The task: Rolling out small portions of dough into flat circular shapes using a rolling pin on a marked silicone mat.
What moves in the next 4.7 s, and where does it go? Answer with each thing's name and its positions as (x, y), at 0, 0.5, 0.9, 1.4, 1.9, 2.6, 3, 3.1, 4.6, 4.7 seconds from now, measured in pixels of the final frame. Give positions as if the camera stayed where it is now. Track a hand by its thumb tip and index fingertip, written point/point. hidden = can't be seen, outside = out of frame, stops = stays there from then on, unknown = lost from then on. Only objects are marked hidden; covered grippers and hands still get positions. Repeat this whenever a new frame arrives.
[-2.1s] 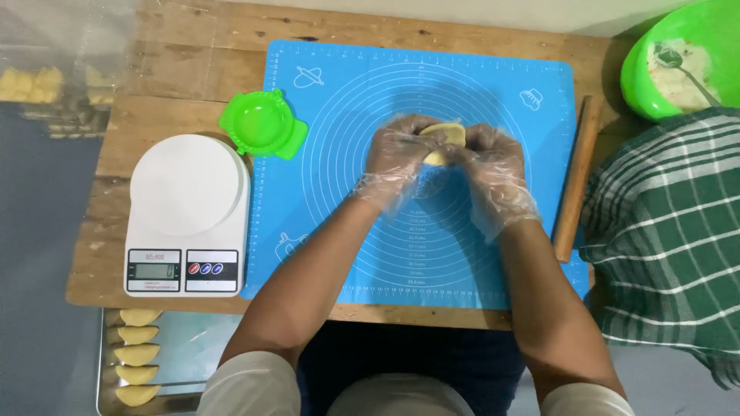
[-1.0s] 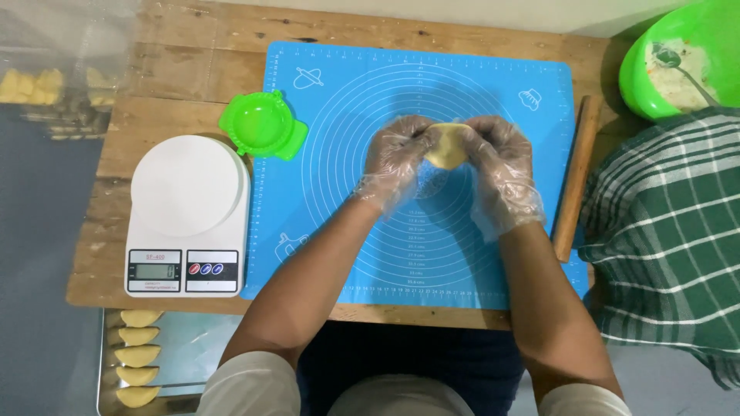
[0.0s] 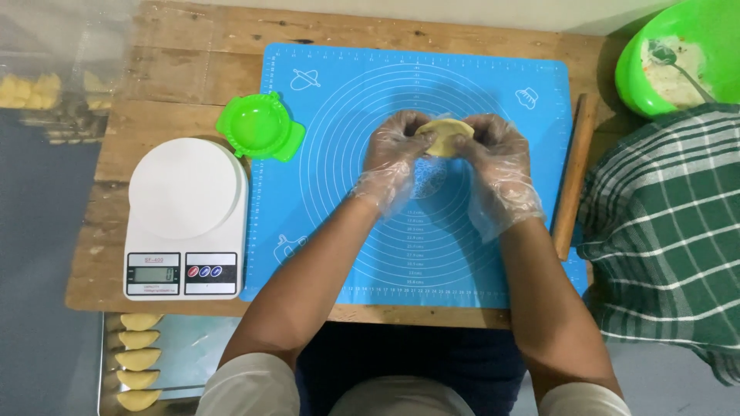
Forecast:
left hand: (442, 140)/(435, 122) (435, 125)/(431, 121) (450, 138)/(440, 123) (437, 121)/(436, 118) (436, 129)/(437, 117) (429, 129)/(428, 123) (437, 134)/(432, 125) stops

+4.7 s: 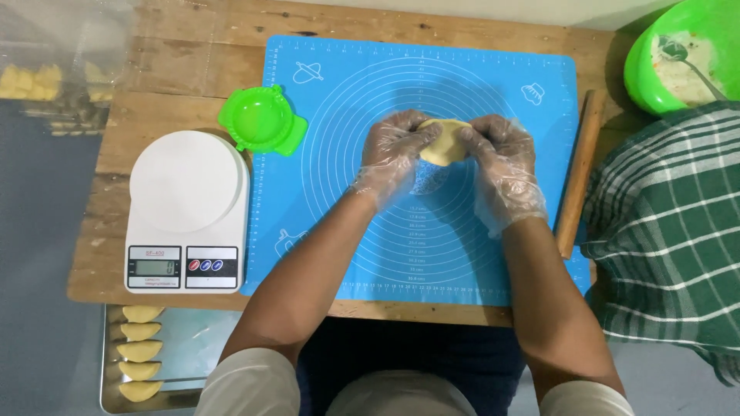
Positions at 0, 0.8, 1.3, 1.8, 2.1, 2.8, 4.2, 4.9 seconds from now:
pale yellow dough piece: (444, 141) (438, 132) (441, 132) (446, 138) (448, 131) (447, 123) (453, 135) (449, 141)
left hand: (442, 126)/(440, 122) (449, 132)/(443, 116) (442, 124)/(436, 117) (431, 122)/(440, 118) (433, 119)/(431, 113) (446, 132)/(437, 103) (465, 134)/(450, 104) (449, 132)/(442, 126)
right hand: (461, 129)/(461, 131) (446, 136)/(453, 135) (450, 136)/(459, 130) (457, 129)/(462, 122) (457, 130)/(466, 121) (443, 137)/(458, 124) (458, 130)/(468, 132) (444, 130)/(453, 125)

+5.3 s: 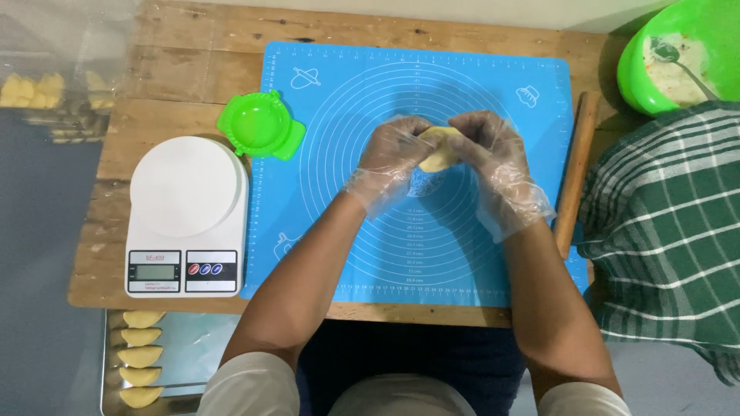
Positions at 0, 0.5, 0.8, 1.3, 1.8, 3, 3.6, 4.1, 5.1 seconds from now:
pale yellow dough piece: (441, 148) (447, 144) (445, 146) (450, 141) (452, 138) (447, 135) (422, 176) stops
left hand: (438, 139)/(438, 134) (442, 156)/(445, 135) (429, 155)/(443, 137) (447, 135)/(440, 114) (440, 142)/(440, 129) (428, 119)/(420, 102) (354, 80)/(365, 78) (346, 87)/(353, 114) (361, 99)/(369, 80)
right hand: (439, 133)/(446, 130) (449, 131)/(457, 132) (443, 131)/(452, 123) (456, 129)/(463, 130) (468, 123)/(471, 129) (447, 133)/(457, 129) (443, 186)/(440, 156) (495, 109)/(571, 17) (372, 156)/(394, 105)

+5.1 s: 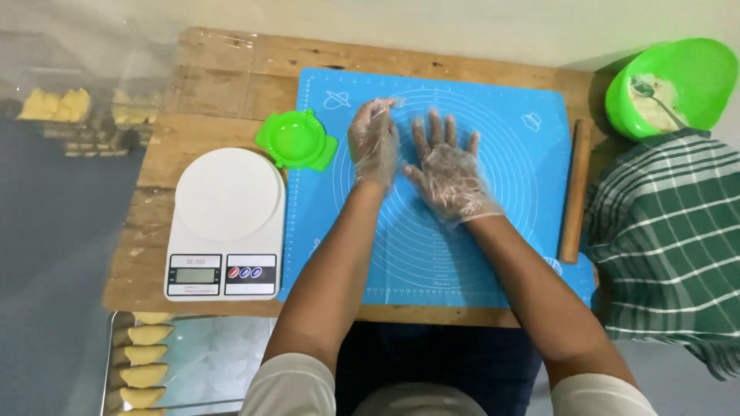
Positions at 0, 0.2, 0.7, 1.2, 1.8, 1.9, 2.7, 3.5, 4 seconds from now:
wooden rolling pin: (575, 191) (575, 191) (575, 191) (575, 191) (580, 191) (577, 193) (478, 188) (448, 184) (453, 194)
left hand: (390, 118)/(396, 102) (385, 111)/(392, 100) (389, 109)/(395, 104) (392, 104)/(399, 103) (398, 108)/(408, 108) (401, 108)/(410, 107) (408, 103)/(405, 89) (440, 173)/(425, 152) (426, 192)/(424, 166)
right hand: (397, 169)/(415, 124) (407, 159)/(418, 117) (415, 136)/(449, 67) (409, 175)/(420, 122) (551, 204)/(570, 178) (574, 219)/(577, 191) (507, 202)/(512, 190) (465, 176)/(476, 148) (471, 200)/(480, 159)

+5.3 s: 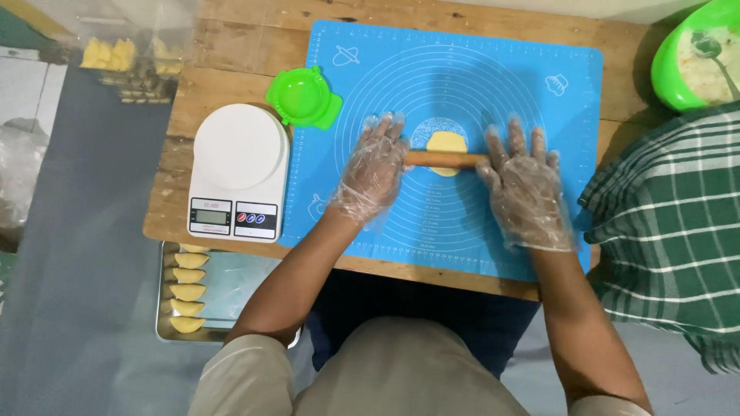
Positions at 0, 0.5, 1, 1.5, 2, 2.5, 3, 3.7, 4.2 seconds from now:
wooden rolling pin: (451, 159) (448, 139) (450, 120) (453, 125) (452, 136) (456, 153) (457, 163) (451, 182) (448, 159)
left hand: (409, 165)/(407, 145) (426, 112)/(421, 84) (424, 79)/(418, 53) (434, 120)/(428, 84) (427, 123)/(417, 101) (422, 145)/(425, 128) (418, 157)/(426, 133) (402, 189)/(410, 168) (411, 158)/(411, 142)
right hand: (482, 165)/(492, 134) (479, 116)/(495, 78) (480, 82)/(500, 48) (485, 113)/(502, 81) (482, 108)/(497, 87) (476, 162)/(500, 123) (474, 189)/(500, 145) (467, 224)/(494, 178) (481, 154)/(494, 120)

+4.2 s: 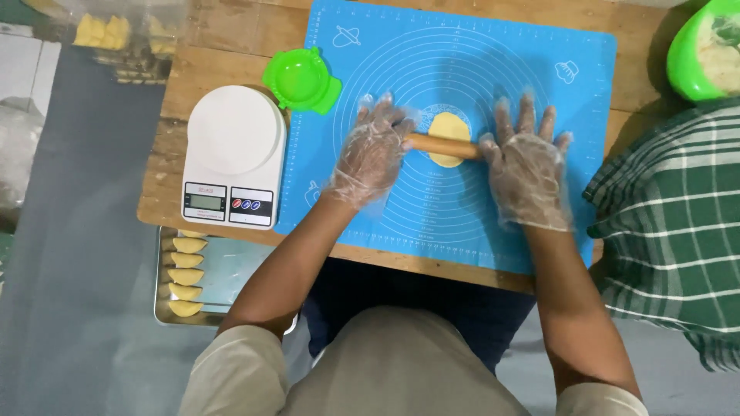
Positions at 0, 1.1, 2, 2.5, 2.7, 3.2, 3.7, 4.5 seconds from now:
wooden rolling pin: (451, 147) (449, 151) (457, 160) (462, 126) (462, 125) (463, 151) (467, 170) (459, 142)
left hand: (412, 146)/(413, 128) (416, 152)/(419, 123) (405, 163)/(417, 149) (440, 97)/(428, 65) (439, 96)/(432, 68) (437, 150)/(442, 125) (425, 172)/(434, 149) (423, 111)/(419, 74)
right hand: (485, 142)/(500, 107) (480, 145)/(499, 111) (495, 166)/(508, 130) (495, 85)/(516, 49) (492, 88)/(510, 50) (492, 151)/(512, 113) (485, 198)/(514, 155) (494, 125)/(504, 84)

